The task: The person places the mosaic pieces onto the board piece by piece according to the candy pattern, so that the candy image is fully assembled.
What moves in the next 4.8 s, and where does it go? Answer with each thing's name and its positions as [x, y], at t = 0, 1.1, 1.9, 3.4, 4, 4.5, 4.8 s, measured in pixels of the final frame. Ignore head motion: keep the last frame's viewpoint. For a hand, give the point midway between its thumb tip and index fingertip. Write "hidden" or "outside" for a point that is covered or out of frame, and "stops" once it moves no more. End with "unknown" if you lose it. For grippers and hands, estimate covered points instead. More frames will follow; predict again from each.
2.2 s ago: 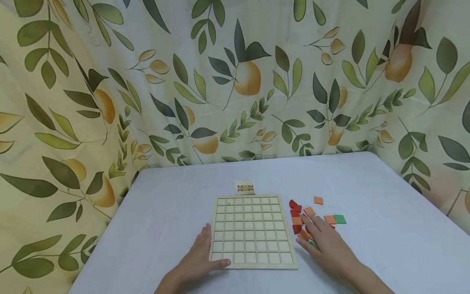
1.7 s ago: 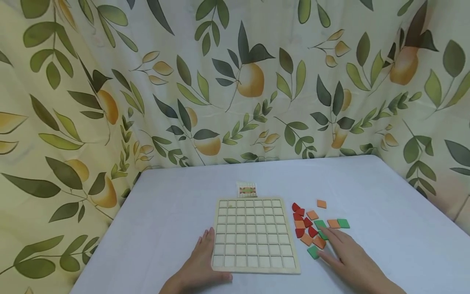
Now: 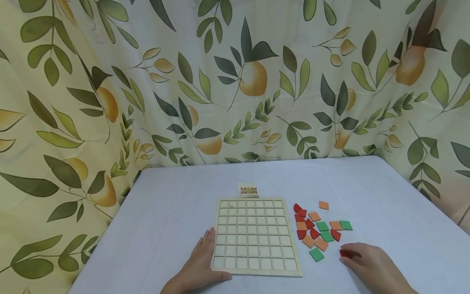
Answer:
red quarter-circle tile: [347, 254] [348, 259] [333, 250] [283, 222] stops
right hand: [346, 256] [352, 261] [340, 254] [291, 223] stops

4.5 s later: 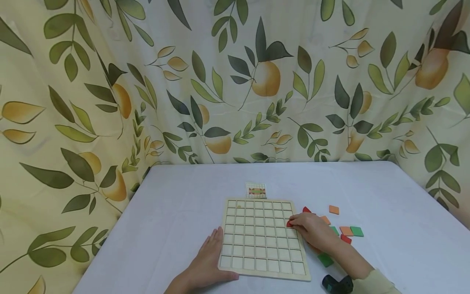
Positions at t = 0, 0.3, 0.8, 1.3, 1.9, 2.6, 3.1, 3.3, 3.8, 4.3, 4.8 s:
orange square tile: [346, 231] [346, 231] [346, 231] [346, 231] [346, 231] [346, 231] [341, 228] [335, 225] [322, 226] [311, 227] [300, 230]
right hand: [298, 225] [299, 224] [312, 226] [330, 229] [350, 232] [350, 232] [346, 228] [340, 225] [328, 225] [317, 226] [305, 230]

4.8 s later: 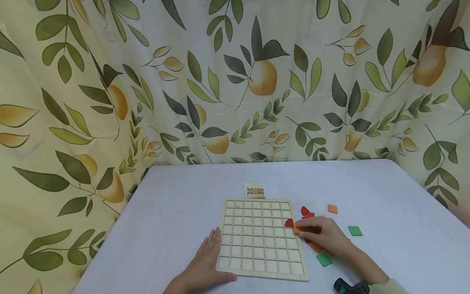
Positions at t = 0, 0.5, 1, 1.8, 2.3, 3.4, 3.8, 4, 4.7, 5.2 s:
right hand: [304, 230] [303, 231] [301, 232] [297, 231] [297, 231] [328, 237] [340, 240] [343, 240] [348, 241] [340, 238]

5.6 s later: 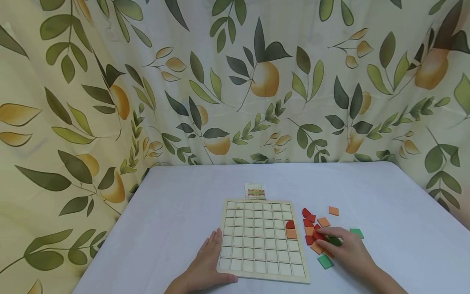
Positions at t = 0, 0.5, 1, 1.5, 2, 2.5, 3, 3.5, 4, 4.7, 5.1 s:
red quarter-circle tile: [320, 235] [304, 237] [297, 242] [295, 243] stops
right hand: [322, 235] [310, 237] [303, 242] [302, 244] [300, 243] [300, 244] [303, 241] [314, 234] [322, 230] [324, 228] [325, 226]

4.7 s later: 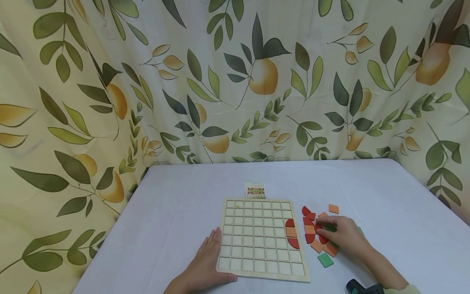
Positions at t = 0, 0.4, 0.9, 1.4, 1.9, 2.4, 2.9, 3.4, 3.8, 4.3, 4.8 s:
red quarter-circle tile: [318, 226] [319, 226] [320, 225] [321, 225] [322, 225] [321, 224] [313, 222] [302, 221] [290, 221] [285, 222] [282, 221]
right hand: [324, 227] [325, 224] [327, 225] [327, 225] [324, 225] [325, 225] [317, 220] [303, 220] [293, 220] [288, 220] [286, 221]

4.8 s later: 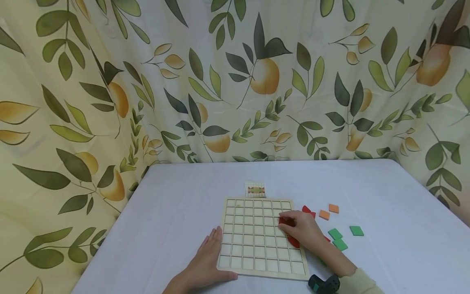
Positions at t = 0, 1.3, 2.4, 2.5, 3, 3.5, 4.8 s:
right hand: [286, 220] [285, 220] [286, 220] [290, 220] [313, 223] [335, 225] [361, 231]

